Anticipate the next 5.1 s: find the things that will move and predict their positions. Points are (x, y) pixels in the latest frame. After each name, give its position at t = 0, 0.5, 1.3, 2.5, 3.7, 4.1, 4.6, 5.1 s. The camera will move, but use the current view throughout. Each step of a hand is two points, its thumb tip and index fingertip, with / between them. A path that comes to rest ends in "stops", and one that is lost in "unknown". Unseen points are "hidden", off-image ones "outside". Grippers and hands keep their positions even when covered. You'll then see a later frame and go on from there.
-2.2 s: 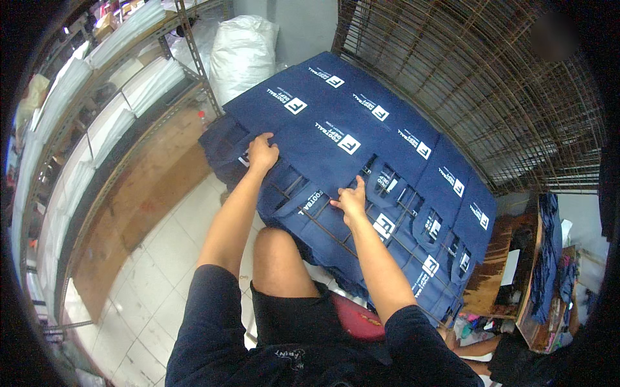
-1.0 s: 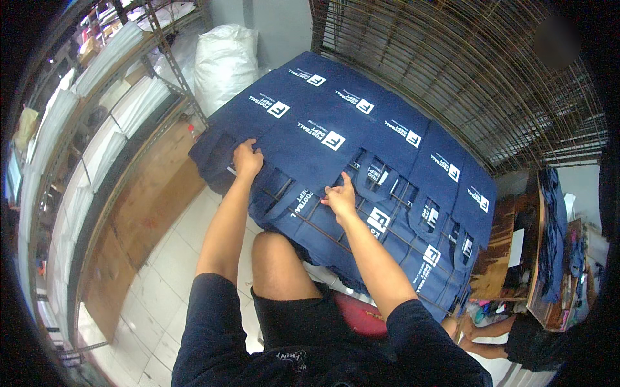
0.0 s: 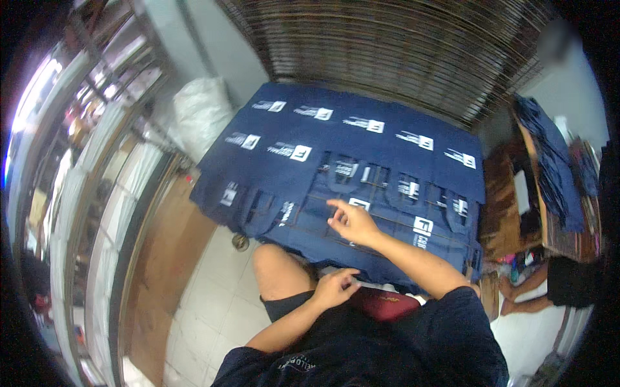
navy tote bag with white logo: hidden hidden hidden (600, 185) hidden (527, 201) (447, 196) (380, 145)
left hand: (359, 285)/(357, 272) (355, 284)/(353, 272) (379, 319)/(370, 314) (375, 313)/(367, 308) (465, 285)/(464, 274) (449, 252)/(455, 237) (427, 188)/(433, 145) (343, 141)/(339, 98)
right hand: (332, 222)/(330, 203) (427, 286)/(429, 275) (462, 290)/(461, 293) (590, 226)/(582, 218) unknown

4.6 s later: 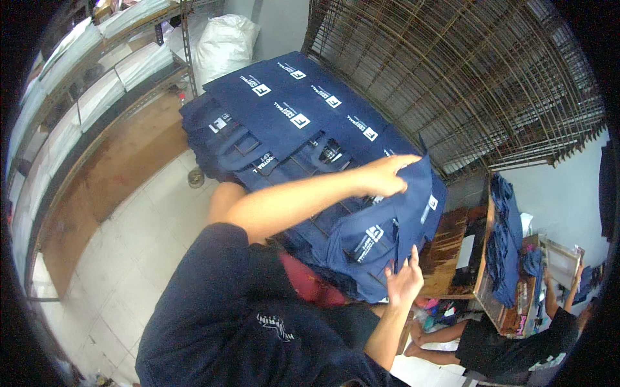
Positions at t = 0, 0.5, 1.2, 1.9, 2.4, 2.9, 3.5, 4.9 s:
navy tote bag with white logo: (412, 208) (376, 144) (323, 165) (322, 163) stops
navy tote bag with white logo: hidden hidden hidden hidden hidden hidden (538, 260) (515, 255)
left hand: (404, 189)/(421, 161) (356, 122)/(370, 91) (286, 158)/(286, 143) (280, 155)/(281, 145) (276, 155)/(277, 145) (275, 154)/(274, 143) (292, 285)/(299, 272) (368, 271)/(367, 266)
right hand: (421, 262)/(419, 243) (382, 190)/(394, 179) (337, 201)/(340, 194) (335, 197)/(339, 190) (333, 200)/(338, 194) (333, 199)/(338, 193) (476, 276)/(479, 276) (535, 275)/(539, 272)

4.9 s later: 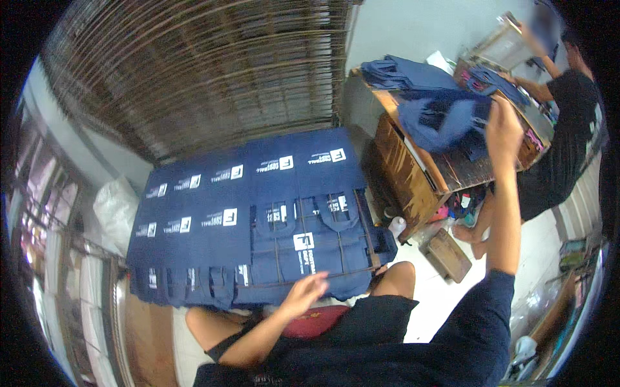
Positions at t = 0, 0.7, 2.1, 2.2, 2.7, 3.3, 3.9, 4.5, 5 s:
navy tote bag with white logo: (453, 111) (309, 165) (282, 225) stops
navy tote bag with white logo: hidden hidden hidden hidden hidden hidden (499, 91) (480, 126) (542, 104)
left hand: (323, 282)/(327, 273) (239, 195)/(237, 155) (255, 249)/(251, 242) (253, 248)/(249, 240) (252, 247)/(248, 240) (250, 255)/(240, 245) (307, 328)/(305, 317) (308, 331)/(304, 320) (330, 309)/(327, 297)
right hand: (496, 105)/(496, 98) (400, 157)/(391, 148) (324, 251)/(321, 246) (323, 248)/(319, 245) (322, 249)/(318, 245) (331, 252)/(325, 243) (496, 142)/(493, 143) (489, 145)/(487, 149) (536, 102)/(535, 101)

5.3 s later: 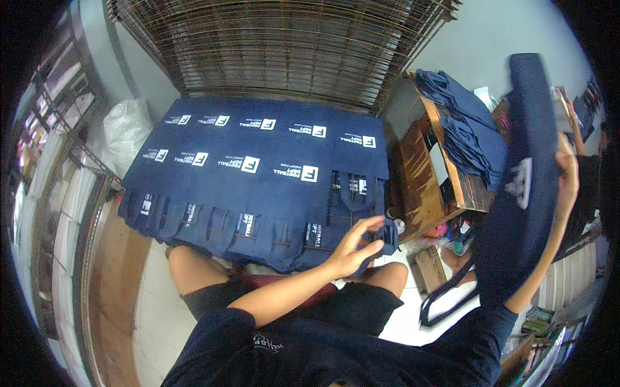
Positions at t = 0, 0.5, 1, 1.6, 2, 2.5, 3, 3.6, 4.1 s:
navy tote bag with white logo: (521, 184) (408, 174) (364, 185) (346, 193) stops
navy tote bag with white logo: hidden hidden hidden hidden hidden hidden hidden (503, 117) (475, 152)
left hand: (372, 244)/(373, 217) (366, 231)/(367, 211) (342, 205)/(342, 175) (325, 213)/(318, 197) (316, 215)/(315, 203) (315, 217)/(312, 204) (312, 217)/(311, 206) (300, 239)/(296, 221) (306, 278)/(305, 261)
right hand: (547, 145)/(534, 127) (500, 160)/(472, 149) (397, 222)/(402, 205) (375, 224)/(380, 211) (375, 224)/(381, 213) (375, 225)/(381, 214) (374, 227)/(379, 218) (440, 211)/(447, 206) (483, 179)/(480, 177)

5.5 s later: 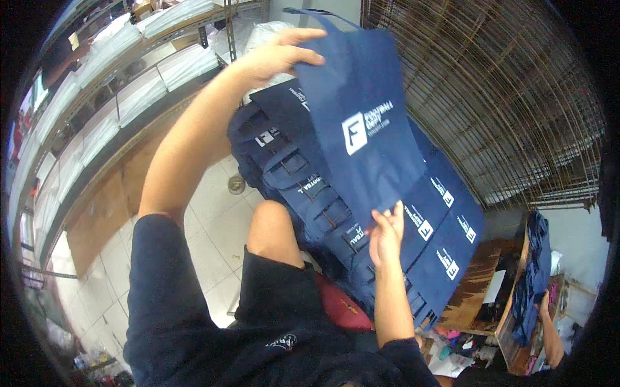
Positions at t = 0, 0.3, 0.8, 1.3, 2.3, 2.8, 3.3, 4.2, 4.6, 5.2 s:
navy tote bag with white logo: (360, 126) (296, 98) (274, 132) (279, 131) (274, 134) (281, 129) stops
left hand: (319, 61)/(325, 39) (235, 63)/(229, 62) (241, 142)/(227, 131) (244, 141)/(232, 130) (242, 138)/(227, 127) (344, 272)/(344, 260) (337, 329)/(334, 317) (332, 325)/(319, 315) stops
right hand: (373, 213)/(397, 198) (308, 158)/(332, 145) (284, 171)/(306, 163) (286, 170)/(307, 164) (376, 257)/(388, 247) (388, 315)/(397, 306) (376, 358)/(386, 350) stops

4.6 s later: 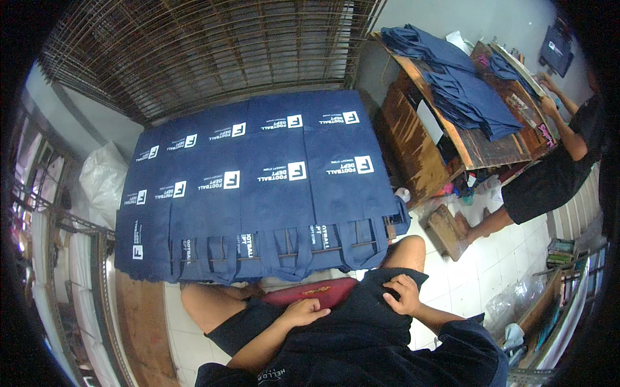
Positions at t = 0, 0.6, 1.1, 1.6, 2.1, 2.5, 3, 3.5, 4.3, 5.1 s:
navy tote bag with white logo: hidden hidden hidden hidden (522, 76) (522, 76) (483, 93) (486, 96) (485, 76) (300, 152)
left hand: (329, 311)/(314, 313) (330, 313)/(314, 313) (330, 313)/(314, 314) (329, 314)/(315, 313) (323, 311)/(309, 314) (320, 308)/(306, 313) (315, 310)/(300, 315) (315, 310)/(300, 315) (354, 288)/(349, 289) (202, 171)/(233, 149)
right hand: (385, 296)/(387, 286) (385, 295)/(387, 286) (385, 295)/(388, 285) (385, 295)/(388, 285) (449, 205)/(455, 194) (525, 117)/(514, 120) (491, 109)/(500, 109) (469, 109)/(469, 102) (517, 68)/(520, 64) (482, 146)/(431, 129)

